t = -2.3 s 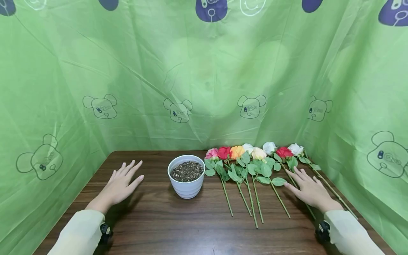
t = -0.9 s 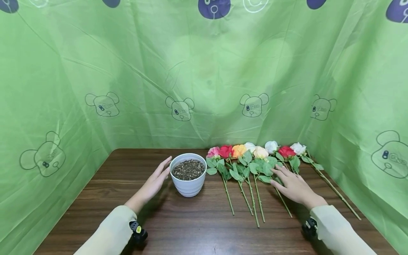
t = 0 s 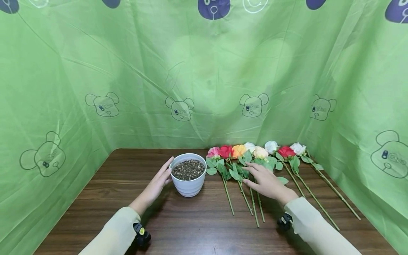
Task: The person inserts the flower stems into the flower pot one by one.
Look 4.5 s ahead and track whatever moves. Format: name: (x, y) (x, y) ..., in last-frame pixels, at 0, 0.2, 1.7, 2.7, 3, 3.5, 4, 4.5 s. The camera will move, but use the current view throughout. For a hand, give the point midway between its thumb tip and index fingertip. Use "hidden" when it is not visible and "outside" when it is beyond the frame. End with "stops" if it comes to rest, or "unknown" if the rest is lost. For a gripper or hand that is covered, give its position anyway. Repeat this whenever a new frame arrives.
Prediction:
pink rose: (221, 170) (221, 170) (219, 169) (214, 135) (209, 127) (197, 114) (191, 118) (181, 124)
right hand: (242, 175) (236, 177) (225, 190) (218, 164) (210, 155) (195, 145) (185, 145) (179, 150)

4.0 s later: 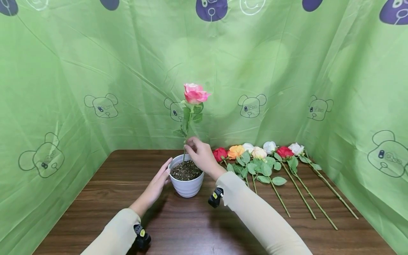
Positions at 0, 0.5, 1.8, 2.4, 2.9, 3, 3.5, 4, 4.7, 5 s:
pink rose: (189, 119) (179, 124) (176, 132) (176, 133) (175, 132) (176, 132) (177, 132) (178, 132) (180, 131) (182, 131)
right hand: (183, 146) (178, 150) (177, 159) (177, 161) (176, 160) (175, 159) (177, 160) (177, 160) (176, 156) (177, 155)

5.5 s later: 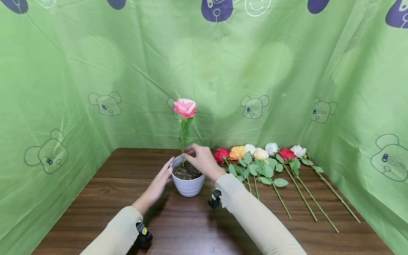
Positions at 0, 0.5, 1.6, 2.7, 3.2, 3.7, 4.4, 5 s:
red rose: (233, 171) (233, 171) (233, 171) (232, 170) (232, 163) (232, 146) (218, 122) (206, 113)
right hand: (182, 153) (201, 158) (237, 187) (239, 190) (237, 184) (234, 171) (216, 150) (204, 139)

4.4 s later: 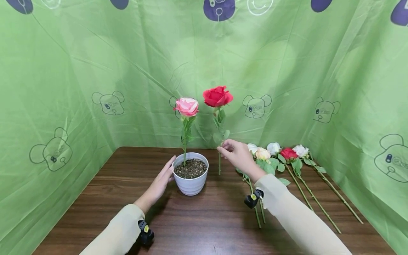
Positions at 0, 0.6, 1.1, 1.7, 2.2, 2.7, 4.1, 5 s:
red rose: (219, 122) (208, 112) (201, 114) (192, 122) (191, 124) (189, 126) (191, 129) (191, 129)
right hand: (218, 150) (206, 138) (198, 139) (190, 144) (189, 147) (188, 149) (189, 154) (189, 155)

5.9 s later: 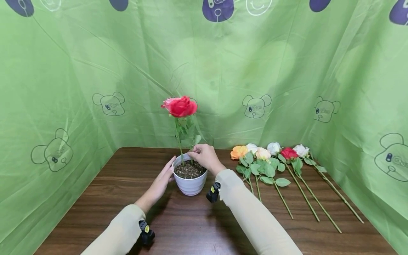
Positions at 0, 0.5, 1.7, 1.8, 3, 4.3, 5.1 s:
orange rose: (247, 173) (247, 173) (247, 173) (247, 173) (247, 173) (243, 173) (238, 147)
right hand: (188, 156) (187, 156) (202, 155) (206, 157) (249, 186) (250, 190) (240, 168)

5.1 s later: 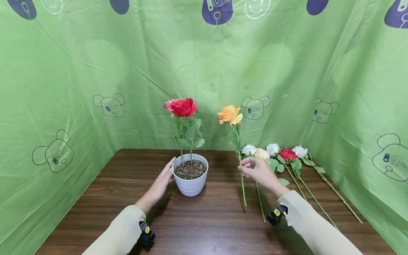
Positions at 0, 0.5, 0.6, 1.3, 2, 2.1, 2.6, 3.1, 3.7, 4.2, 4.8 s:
orange rose: (238, 146) (229, 123) (226, 119) (204, 106) (186, 111) (185, 112) (179, 116) (180, 118) (180, 119) (176, 123) (176, 131)
right hand: (239, 168) (227, 152) (223, 149) (202, 138) (182, 140) (180, 141) (177, 144) (175, 147) (175, 149) (174, 154) (176, 158)

